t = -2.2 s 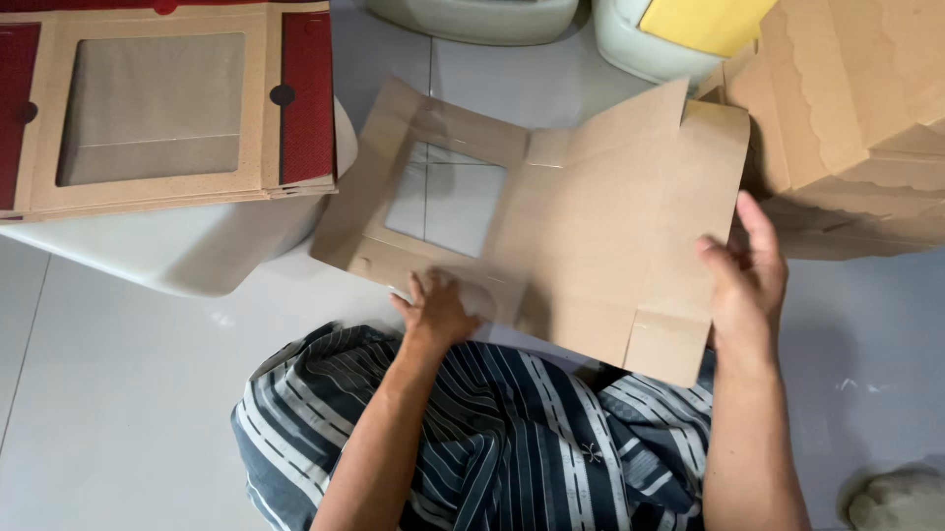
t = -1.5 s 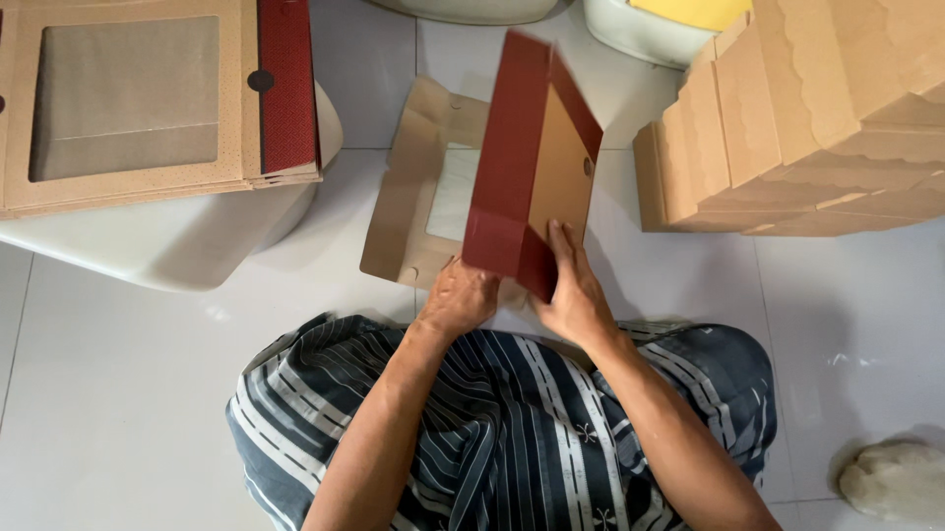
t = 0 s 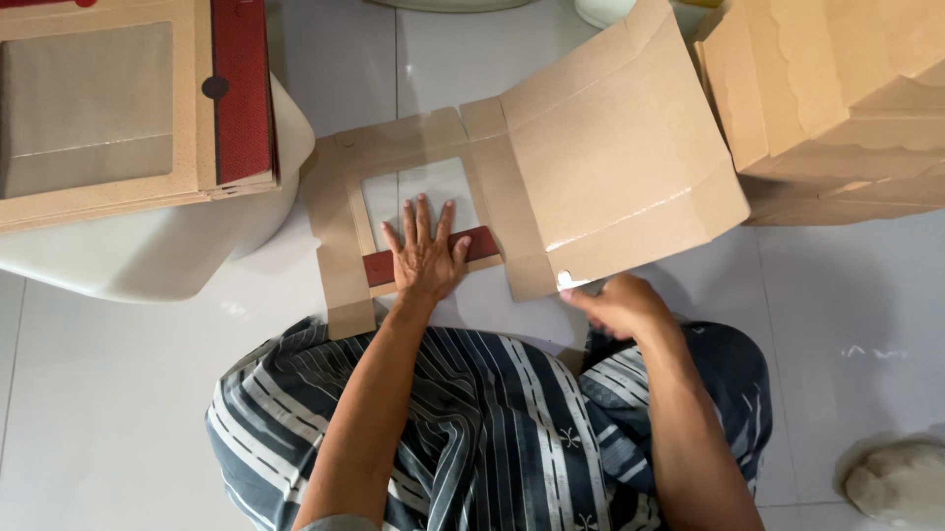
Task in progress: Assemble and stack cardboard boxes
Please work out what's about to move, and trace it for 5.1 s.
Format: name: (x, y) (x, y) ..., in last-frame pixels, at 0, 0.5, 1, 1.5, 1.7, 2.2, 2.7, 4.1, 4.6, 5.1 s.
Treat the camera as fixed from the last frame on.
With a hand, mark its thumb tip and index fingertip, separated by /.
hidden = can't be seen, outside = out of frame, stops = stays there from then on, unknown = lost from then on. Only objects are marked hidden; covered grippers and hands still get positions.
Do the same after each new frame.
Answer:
brown and red cardboard box with window: (517, 184) (534, 202) (541, 205) (558, 194) (559, 195) (559, 192) (563, 195) (570, 180) stops
left hand: (468, 239)/(450, 203) (464, 237)/(455, 205) (432, 225)/(405, 196) (348, 262)/(333, 229) (369, 293)/(376, 256) (363, 233)/(357, 236) (415, 226)/(390, 202) (433, 230)/(377, 201) (434, 229)/(379, 202) (429, 221)/(373, 200)
right hand: (568, 298)/(594, 321) (476, 307)/(482, 259) (454, 330)/(457, 280) (484, 295)/(511, 250) (490, 298)/(511, 248) (491, 299)/(510, 248) (494, 305)/(512, 252) (457, 130)/(468, 99) (460, 153)/(473, 129) (422, 182)/(429, 141)

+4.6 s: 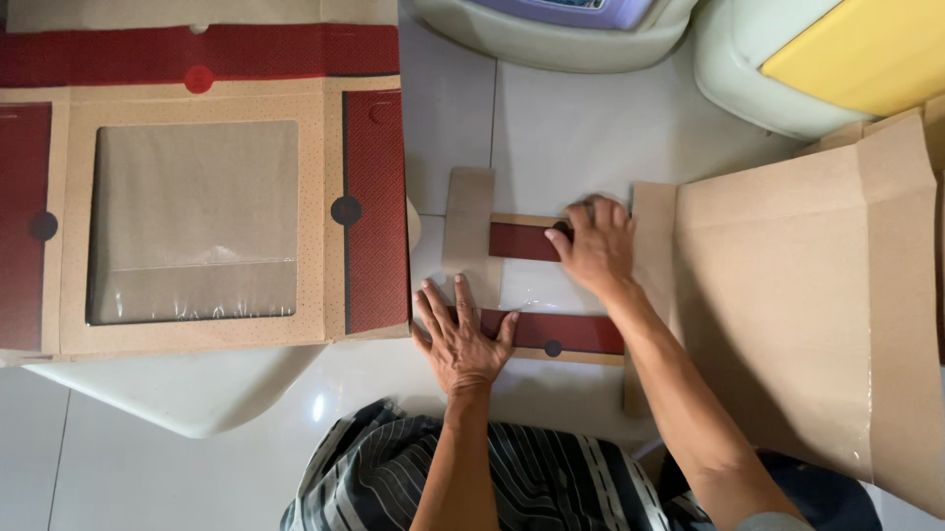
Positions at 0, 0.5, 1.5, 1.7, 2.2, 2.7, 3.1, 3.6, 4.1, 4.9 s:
brown and red cardboard box with window: (679, 295) (676, 289) (661, 279) (662, 279) (664, 278) (661, 277) (667, 278) stops
right hand: (551, 234)/(568, 210) (507, 261)/(518, 216) (465, 211)/(475, 160) (467, 203)/(476, 165) (482, 199)/(477, 198) (439, 243)/(437, 210) (495, 256)/(502, 218) (626, 219)/(628, 158) (636, 218)/(633, 188) (597, 256)/(632, 218)

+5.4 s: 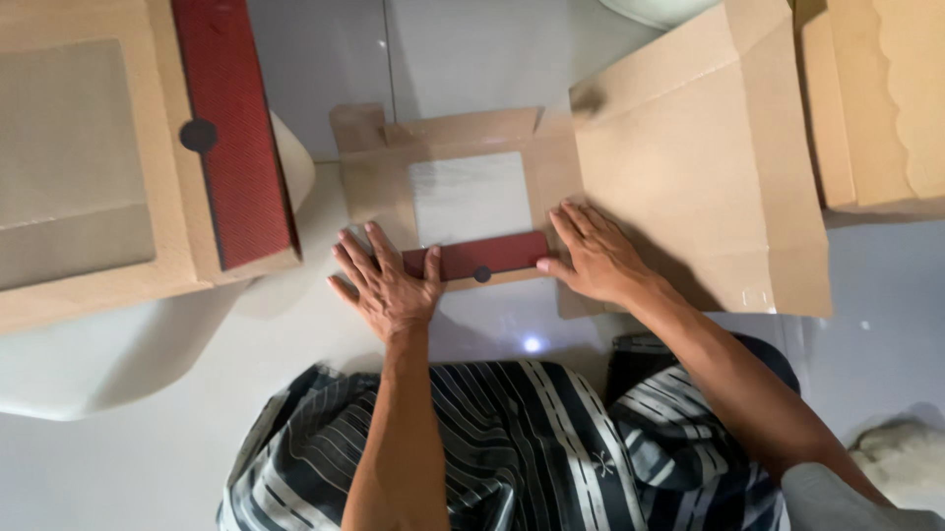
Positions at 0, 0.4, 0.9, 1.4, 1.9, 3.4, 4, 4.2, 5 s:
brown and red cardboard box with window: (583, 192) (584, 191) (581, 187) (578, 183) (584, 199) (432, 213) (438, 207) stops
left hand: (439, 251)/(370, 227) (439, 248)/(366, 224) (437, 247)/(365, 223) (429, 246)/(362, 225) (387, 258)/(379, 247) (430, 328)/(438, 282) (441, 335)/(440, 295) (440, 336)/(438, 304) (445, 342)/(437, 309)
right hand: (539, 262)/(553, 212) (585, 319)/(561, 263) (563, 248)/(565, 215) (571, 261)/(571, 252) (569, 301)/(559, 245) (555, 340)/(530, 258) stops

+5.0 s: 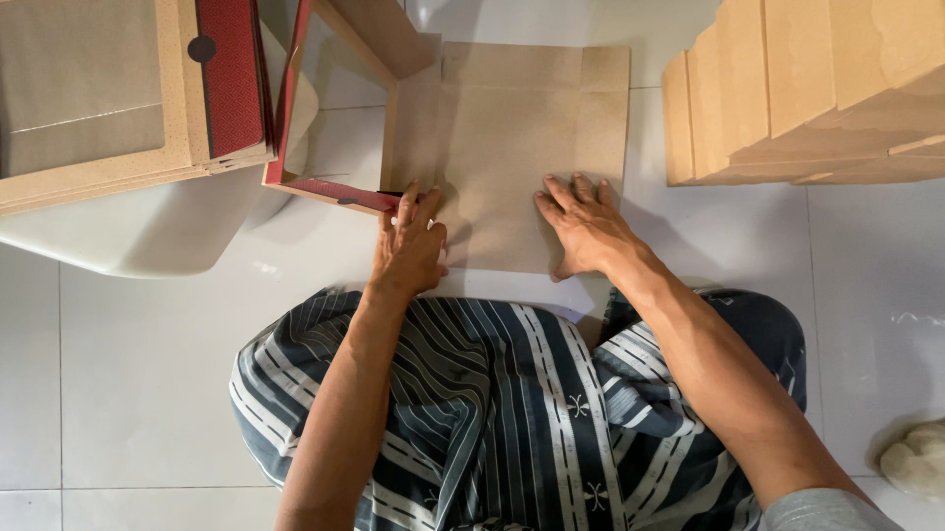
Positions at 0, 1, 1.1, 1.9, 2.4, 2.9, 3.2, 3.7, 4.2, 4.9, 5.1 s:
brown and red cardboard box with window: (443, 145) (441, 146) (442, 146) (439, 141) (448, 147) (462, 135) (464, 137) (468, 137) (460, 132) (455, 130) (452, 131)
left hand: (443, 276)/(438, 244) (437, 263)/(434, 245) (438, 263)/(435, 249) (447, 235)/(441, 235) (438, 230)/(440, 217) (514, 269)/(497, 218) (518, 271)/(474, 210) (518, 271)/(500, 220) (533, 292)/(500, 225) stops
right hand: (558, 283)/(540, 198) (556, 282)/(538, 199) (552, 284)/(537, 200) (511, 255)/(502, 243) (518, 240)/(512, 243) (509, 214)/(489, 191) (508, 230)/(497, 196) (557, 177)/(567, 144) (541, 130)/(568, 53) (483, 166)/(504, 115) (445, 155)/(464, 102)

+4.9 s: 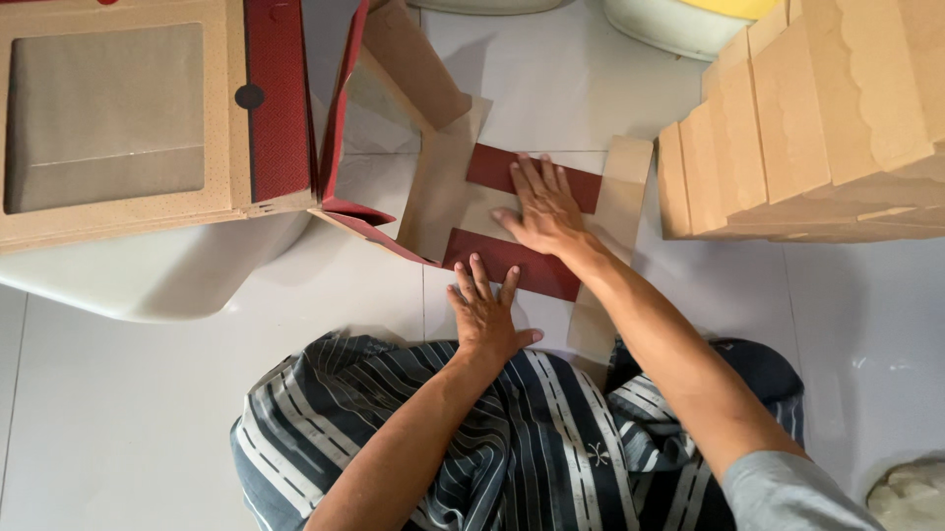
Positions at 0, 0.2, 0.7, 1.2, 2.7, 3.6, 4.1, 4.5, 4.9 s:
brown and red cardboard box with window: (470, 180) (466, 181) (473, 179) (471, 179) (477, 182) (476, 181) (472, 195) (505, 204) (517, 242)
left hand: (543, 337)/(511, 268) (542, 338)/(512, 270) (541, 340)/(510, 270) (542, 340)/(509, 268) (540, 334)/(508, 262) (537, 324)/(522, 268) (369, 240)/(308, 223) (476, 258)/(412, 209) (457, 270)/(447, 220)
right hand: (494, 214)/(514, 168) (458, 202)/(476, 154) (557, 222)/(561, 191) (602, 190)/(611, 137) (580, 339)/(582, 297) (620, 281)/(652, 259) (612, 300)/(644, 250) (505, 302)/(516, 259) (476, 310)/(467, 290)

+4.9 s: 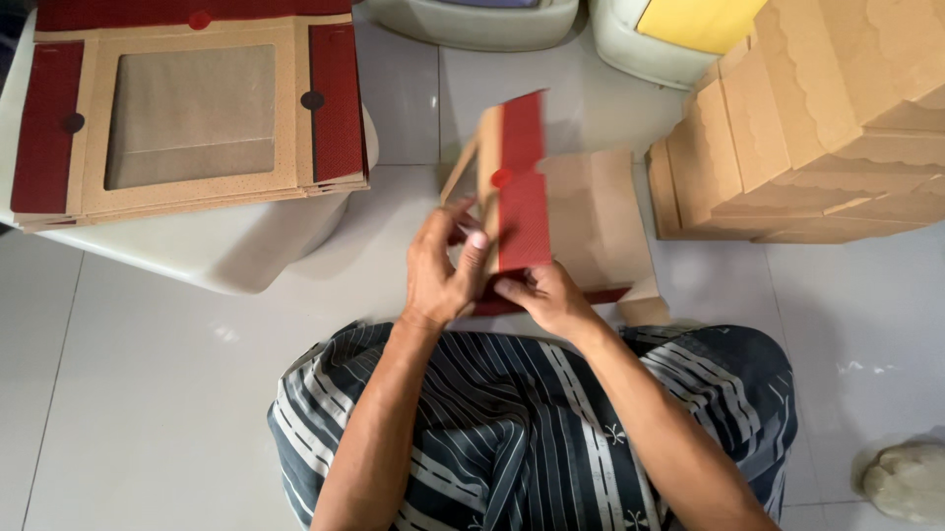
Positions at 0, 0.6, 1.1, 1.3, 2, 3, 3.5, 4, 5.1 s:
brown and red cardboard box with window: (534, 218) (525, 274) (513, 278) (505, 248) (552, 242) (521, 276) (513, 263) (519, 258) (521, 264)
left hand: (486, 237)/(476, 197) (356, 247)/(367, 182) (397, 203)/(443, 220) (395, 206)/(433, 216) (462, 223)/(472, 214) (694, 437)/(636, 416) (588, 399)/(575, 404) (560, 355)/(548, 371) (561, 351)/(553, 368)
right hand: (497, 284)/(488, 268) (543, 328)/(530, 313) (620, 296)/(602, 334) (640, 252)/(622, 277) (675, 261)/(641, 266) (626, 357)/(629, 359) (626, 376)/(621, 384) (577, 380)/(579, 390) (569, 375)/(563, 378)

